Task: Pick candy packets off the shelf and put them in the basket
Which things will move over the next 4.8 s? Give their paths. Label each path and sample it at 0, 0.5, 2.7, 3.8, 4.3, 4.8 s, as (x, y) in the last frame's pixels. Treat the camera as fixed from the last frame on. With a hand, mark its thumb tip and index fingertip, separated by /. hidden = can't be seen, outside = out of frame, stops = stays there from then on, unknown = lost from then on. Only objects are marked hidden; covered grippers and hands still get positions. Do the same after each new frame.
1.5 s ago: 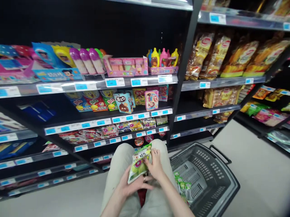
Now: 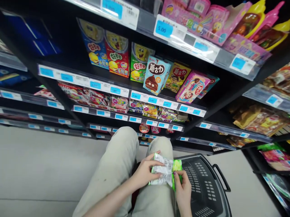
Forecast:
left hand: (159, 175)/(164, 165) (161, 169)/(165, 165) (153, 165)/(158, 165) (164, 177)/(165, 168) (161, 167)/(158, 169) (160, 165)/(159, 166)

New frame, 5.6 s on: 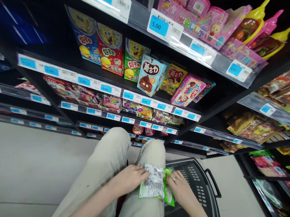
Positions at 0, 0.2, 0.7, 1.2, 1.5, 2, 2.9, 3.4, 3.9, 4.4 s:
green gummy candy packet: (155, 183) (157, 182) (159, 179) (158, 183) (158, 181) (157, 181) (159, 190) (159, 186) (160, 187) (160, 184)
left hand: (143, 176)/(143, 179) (148, 180)/(148, 178) (155, 188)/(158, 180) (150, 176)/(152, 177) (149, 174)/(150, 174) (149, 173)/(144, 172) (152, 192)/(151, 187) (152, 190)/(151, 185) (151, 193)/(151, 184) (151, 189)/(153, 181)
right hand: (171, 181)/(168, 182) (170, 180)/(168, 182) (170, 185)/(164, 178) (167, 176)/(167, 182) (167, 175)/(169, 180) (166, 174)/(170, 178) (168, 178)/(168, 178) (165, 179)/(166, 175) (170, 176)/(169, 178) (171, 175)/(172, 179)

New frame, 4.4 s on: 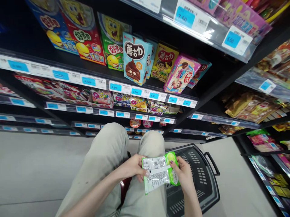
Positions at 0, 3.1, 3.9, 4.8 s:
left hand: (150, 178)/(152, 170) (145, 158)/(146, 155) (132, 140)/(134, 133) (134, 143)/(127, 128)
right hand: (170, 162)/(171, 166) (173, 100)/(172, 101) (143, 140)/(146, 135) (147, 141)/(147, 137)

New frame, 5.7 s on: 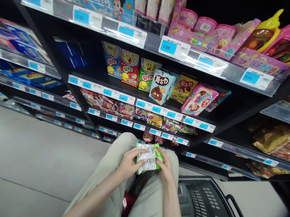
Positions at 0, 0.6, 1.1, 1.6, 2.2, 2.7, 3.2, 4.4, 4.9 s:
green gummy candy packet: (149, 157) (147, 157) (148, 160) (147, 162) (147, 162) (148, 164) (148, 164) (146, 162) (146, 162)
left hand: (143, 160)/(147, 152) (141, 158)/(144, 151) (142, 161)/(145, 156) (141, 159)/(146, 158) (141, 157)/(143, 159) (142, 159)/(143, 161) (142, 156)/(141, 160) stops
right hand: (157, 160)/(159, 149) (155, 158)/(155, 155) (156, 157)/(156, 159) (158, 159)/(159, 162) (159, 159)/(159, 163) (156, 162)/(158, 163) (159, 161)/(161, 167) (155, 160)/(155, 165) (156, 161)/(155, 164)

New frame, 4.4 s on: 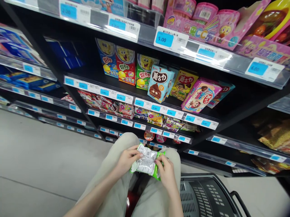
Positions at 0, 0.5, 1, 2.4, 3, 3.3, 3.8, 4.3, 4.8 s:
green gummy candy packet: (147, 162) (147, 162) (148, 164) (151, 165) (152, 168) (155, 167) (155, 169) (152, 166) (151, 167)
left hand: (142, 155)/(143, 159) (143, 155)/(142, 160) (144, 157)/(142, 160) (146, 160)/(147, 155) (145, 170)/(146, 164) (146, 166)/(151, 158) (145, 171)/(148, 171) (148, 170)/(147, 158) (147, 171)/(148, 161)
right hand: (157, 160)/(156, 165) (157, 161)/(157, 163) (158, 163)/(159, 165) (163, 161)/(168, 150) (163, 162)/(163, 158) (166, 162)/(165, 159) (167, 161)/(164, 157) (156, 166)/(157, 163) (159, 165)/(155, 165)

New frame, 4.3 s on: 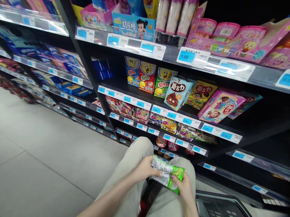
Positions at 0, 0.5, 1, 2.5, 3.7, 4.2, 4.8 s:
left hand: (163, 177)/(161, 165) (162, 178)/(162, 168) (160, 172)/(163, 170) (163, 188)/(166, 168) (165, 181)/(167, 178) (165, 178)/(166, 178) (165, 181)/(166, 179)
right hand: (171, 175)/(170, 171) (173, 174)/(169, 174) (177, 171)/(172, 172) (174, 168)/(173, 165) (174, 167)/(171, 164) (168, 170)/(170, 166) (170, 169)/(170, 164)

